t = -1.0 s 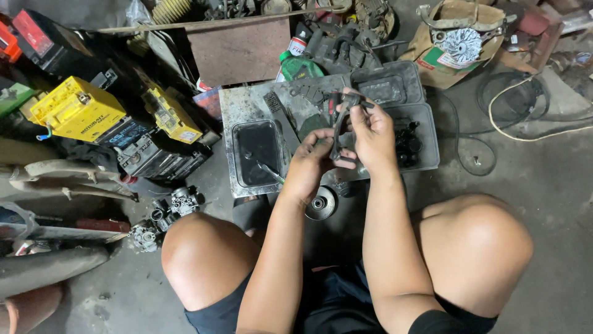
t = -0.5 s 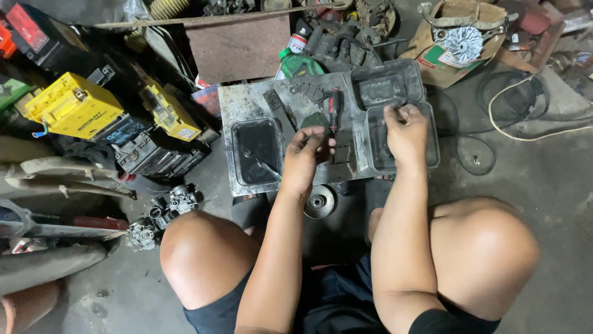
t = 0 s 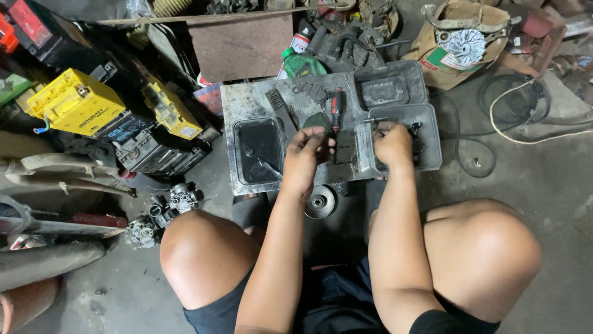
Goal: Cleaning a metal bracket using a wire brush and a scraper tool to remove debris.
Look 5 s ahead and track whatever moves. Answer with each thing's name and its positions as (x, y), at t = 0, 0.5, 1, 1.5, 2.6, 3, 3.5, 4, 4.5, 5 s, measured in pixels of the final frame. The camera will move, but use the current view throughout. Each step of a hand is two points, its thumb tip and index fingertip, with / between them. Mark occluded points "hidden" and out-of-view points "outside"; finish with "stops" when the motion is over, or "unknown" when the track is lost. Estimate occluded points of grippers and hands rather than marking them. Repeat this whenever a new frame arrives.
dark metal caliper bracket: (381, 131) (382, 129) (390, 94) (386, 85) (381, 93) stops
grey grooved brake pad: (316, 94) (316, 94) (316, 94) (316, 94) (316, 94) (316, 94) (304, 89) (257, 119) (241, 120) (238, 122)
left hand: (321, 136)/(324, 131) (320, 136)/(324, 132) (320, 135)/(324, 131) (309, 132)/(313, 129) (293, 134)/(297, 130) (285, 135)/(289, 132) (279, 135)/(283, 130) (227, 126)/(248, 131) (218, 130)/(232, 126) (214, 132)/(227, 127)
right hand: (377, 135)/(378, 129) (384, 129)/(384, 125) (389, 95)/(388, 87) (390, 80)/(385, 75) (318, 106)/(324, 90) (323, 101)/(329, 88) (303, 101)/(312, 90) (268, 130)/(260, 110) (267, 108)/(256, 87) (303, 125)/(305, 112)

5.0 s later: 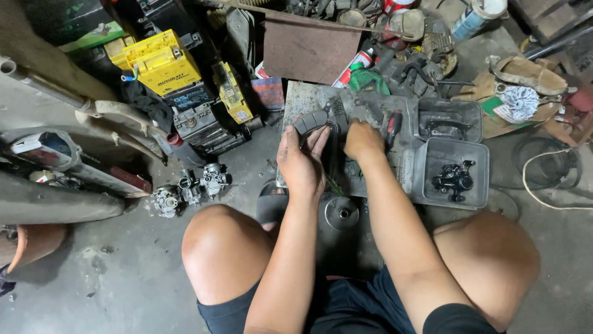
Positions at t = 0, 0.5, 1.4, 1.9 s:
grey grooved brake pad: (310, 122) (315, 124) (336, 126) (343, 123)
wire brush with flat handle: (340, 123) (344, 122) (375, 98) (391, 115)
left hand: (288, 125)/(299, 123) (293, 127)/(296, 123) (317, 124)/(326, 113) (337, 130)/(335, 122)
right hand: (352, 139)/(356, 128) (358, 139)/(360, 128) (356, 118)/(358, 121) (367, 136)/(368, 139)

